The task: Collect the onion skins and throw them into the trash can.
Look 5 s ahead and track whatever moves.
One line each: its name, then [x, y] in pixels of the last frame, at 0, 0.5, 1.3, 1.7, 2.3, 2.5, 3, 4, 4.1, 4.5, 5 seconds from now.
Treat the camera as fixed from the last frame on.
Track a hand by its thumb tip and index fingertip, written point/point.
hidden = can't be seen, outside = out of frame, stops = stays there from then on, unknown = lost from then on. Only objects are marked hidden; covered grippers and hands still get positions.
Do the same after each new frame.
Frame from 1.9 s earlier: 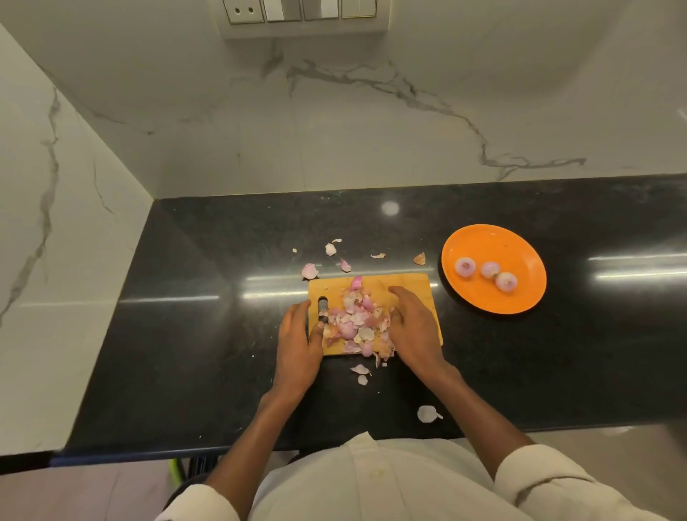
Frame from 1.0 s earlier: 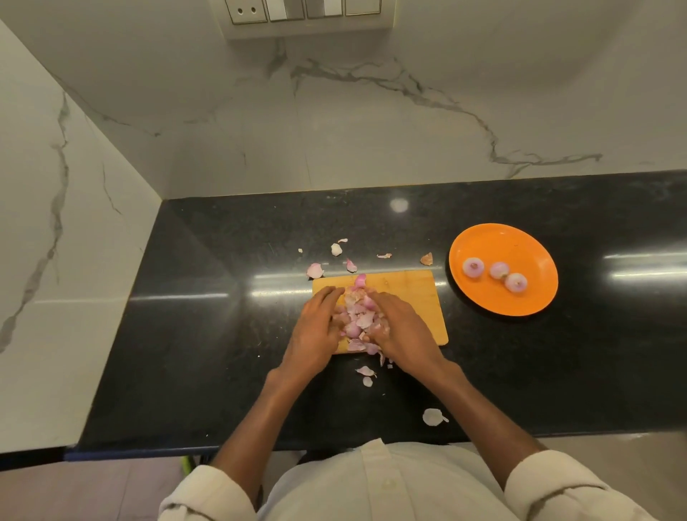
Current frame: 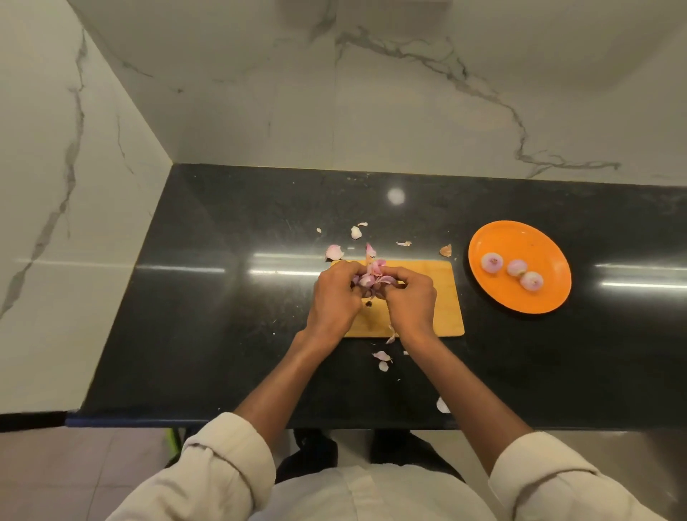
wooden cutting board: [395, 298] [395, 298] [395, 298] [395, 298] [395, 298] [395, 298] [395, 298] [380, 253] [376, 250] [371, 262] [346, 267]
large pile of pink onion skins: [374, 280] [282, 368] outside [180, 510] outside hidden hidden hidden hidden hidden hidden
left hand: [365, 284]/[370, 278] [278, 382]/[275, 368] outside outside/[171, 504] outside outside [330, 336]/[323, 322] [344, 201]/[354, 231] [342, 195]/[349, 230] [331, 205]/[345, 237] [284, 223]/[304, 245]
right hand: [380, 285]/[375, 266] [289, 377]/[276, 360] outside/[151, 520] [183, 507]/[181, 499] outside [162, 489]/[139, 494] [408, 332]/[398, 317] [370, 254]/[389, 219] [389, 258]/[414, 231] [376, 260]/[389, 231] [384, 276]/[397, 250]

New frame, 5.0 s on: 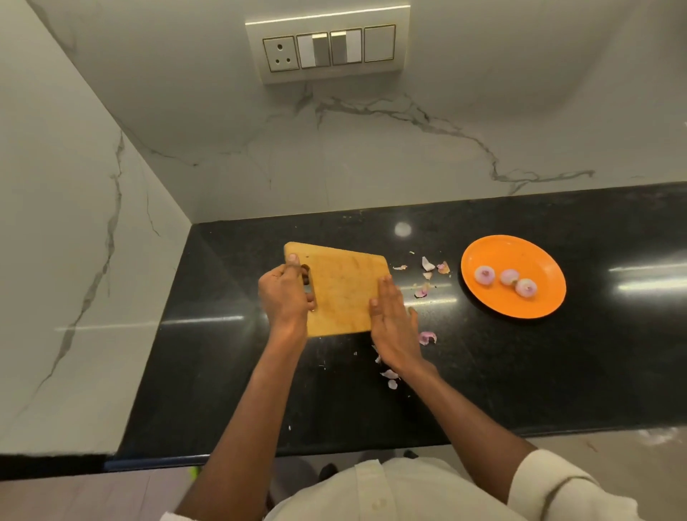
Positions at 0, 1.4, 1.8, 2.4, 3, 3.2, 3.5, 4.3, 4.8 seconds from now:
wooden cutting board: [341, 290] [302, 233] [292, 230] [294, 248] [367, 250] [372, 252] [372, 254] [377, 258] [379, 271]
small bunch of onion skin pieces: hidden [364, 305] [342, 303] [358, 315] [366, 336] [366, 336] [360, 335] [370, 343] [370, 343]
left hand: [285, 258]/[303, 275] [251, 252]/[265, 251] [239, 251]/[252, 249] [240, 261]/[256, 263] [315, 239]/[330, 253] [326, 242]/[324, 257] [320, 282]/[311, 278] [342, 296]/[337, 276] [340, 312]/[322, 293]
right hand: [378, 296]/[389, 272] [361, 250]/[364, 234] [326, 275]/[318, 260] [331, 327]/[314, 324] [403, 300]/[397, 283] [391, 303]/[391, 286] [372, 308]/[373, 288] [380, 291]/[381, 268] [402, 301]/[412, 279]

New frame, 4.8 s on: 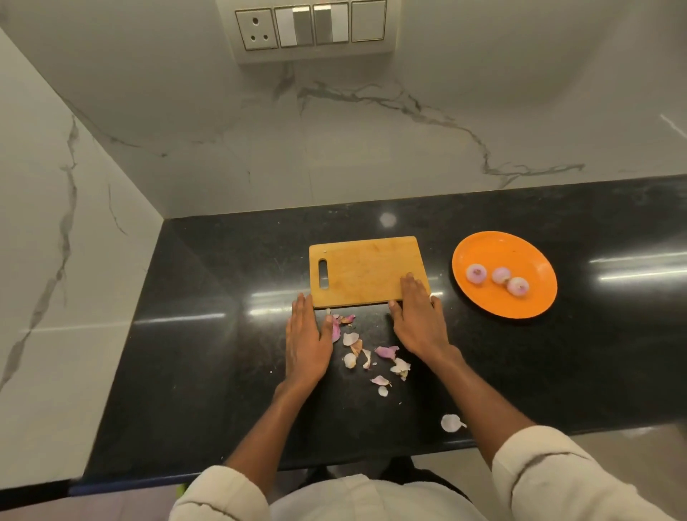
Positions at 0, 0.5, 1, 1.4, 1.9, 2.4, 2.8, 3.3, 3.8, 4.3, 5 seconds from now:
small bunch of onion skin pieces: [362, 348] [358, 346] [360, 351] [371, 356] [371, 356] [368, 355] [367, 353] [360, 348] [339, 396] outside outside
left hand: [328, 315]/[308, 295] [349, 342]/[344, 318] [350, 344]/[342, 318] [354, 345]/[347, 318] [358, 373]/[341, 326] [360, 378]/[349, 321] [358, 385]/[351, 311] [362, 366]/[360, 338] [332, 401]/[334, 385] outside outside
right hand: [394, 303]/[403, 279] [376, 345]/[375, 316] [391, 349]/[381, 321] [418, 370]/[426, 348] [422, 394]/[447, 367] [386, 373]/[395, 346] [383, 382]/[390, 317] [358, 352]/[360, 338] [340, 394]/[332, 387] outside outside

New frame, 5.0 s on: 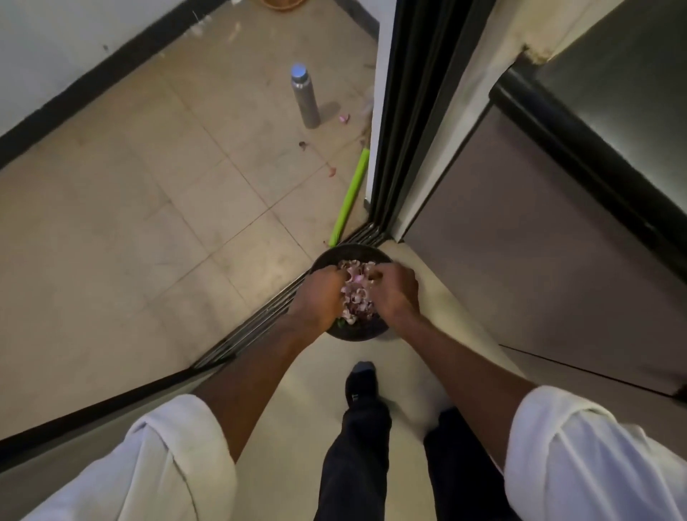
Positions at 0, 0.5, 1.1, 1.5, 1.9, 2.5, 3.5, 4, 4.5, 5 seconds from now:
left hand: [344, 294]/[349, 284] [432, 262]/[435, 261] outside outside outside outside outside outside outside outside
right hand: [375, 280]/[370, 274] [481, 271]/[467, 254] outside outside outside outside outside outside outside outside

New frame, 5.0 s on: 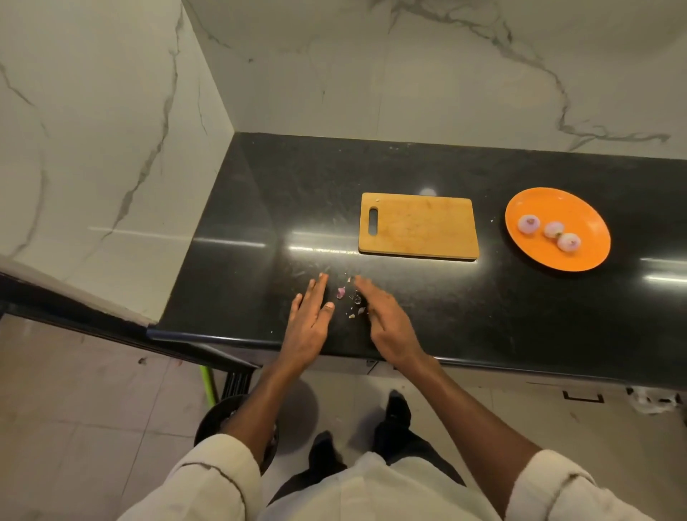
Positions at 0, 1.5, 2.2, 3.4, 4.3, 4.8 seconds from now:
tiny onion skin scraps: [352, 302] [352, 296] [240, 384] hidden hidden hidden
left hand: [330, 303]/[324, 276] [345, 303]/[350, 293] [232, 399]/[237, 383] [171, 440]/[174, 425] [254, 355]/[269, 350] [246, 344]/[307, 349]
right hand: [377, 305]/[370, 277] [360, 299]/[357, 301] [245, 390]/[234, 386] [209, 410]/[198, 403] [346, 302]/[358, 276] [314, 333]/[321, 304]

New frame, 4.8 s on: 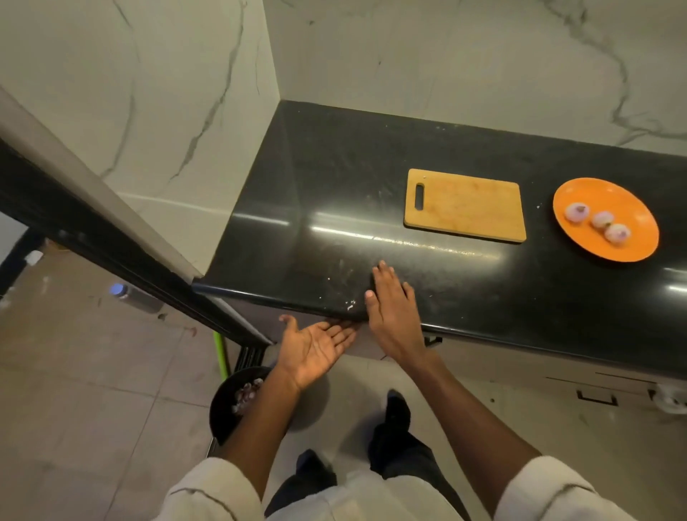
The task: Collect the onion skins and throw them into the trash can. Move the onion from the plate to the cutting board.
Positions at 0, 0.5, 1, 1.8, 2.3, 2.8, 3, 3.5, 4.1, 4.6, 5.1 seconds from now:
wooden cutting board: [465, 204] [465, 204] [465, 204] [465, 204] [465, 204] [465, 204] [465, 204] [458, 208] [465, 226] [470, 228] [470, 228]
left hand: [289, 305]/[349, 317] [305, 301]/[350, 312] [309, 311]/[335, 311] [242, 392]/[253, 395] [221, 409]/[225, 409] [311, 304]/[318, 307] [402, 267]/[399, 244] [461, 237]/[440, 207] [464, 264]/[441, 227] [479, 264]/[463, 238] [557, 254]/[544, 218]
right hand: [363, 297]/[368, 272] [349, 318]/[366, 288] [313, 325]/[310, 296] [266, 393]/[257, 384] [256, 394]/[249, 391] [381, 307]/[367, 301] [458, 272]/[448, 263] [491, 228]/[501, 207] [491, 257]/[503, 230] [547, 254]/[554, 240] [613, 239]/[643, 218]

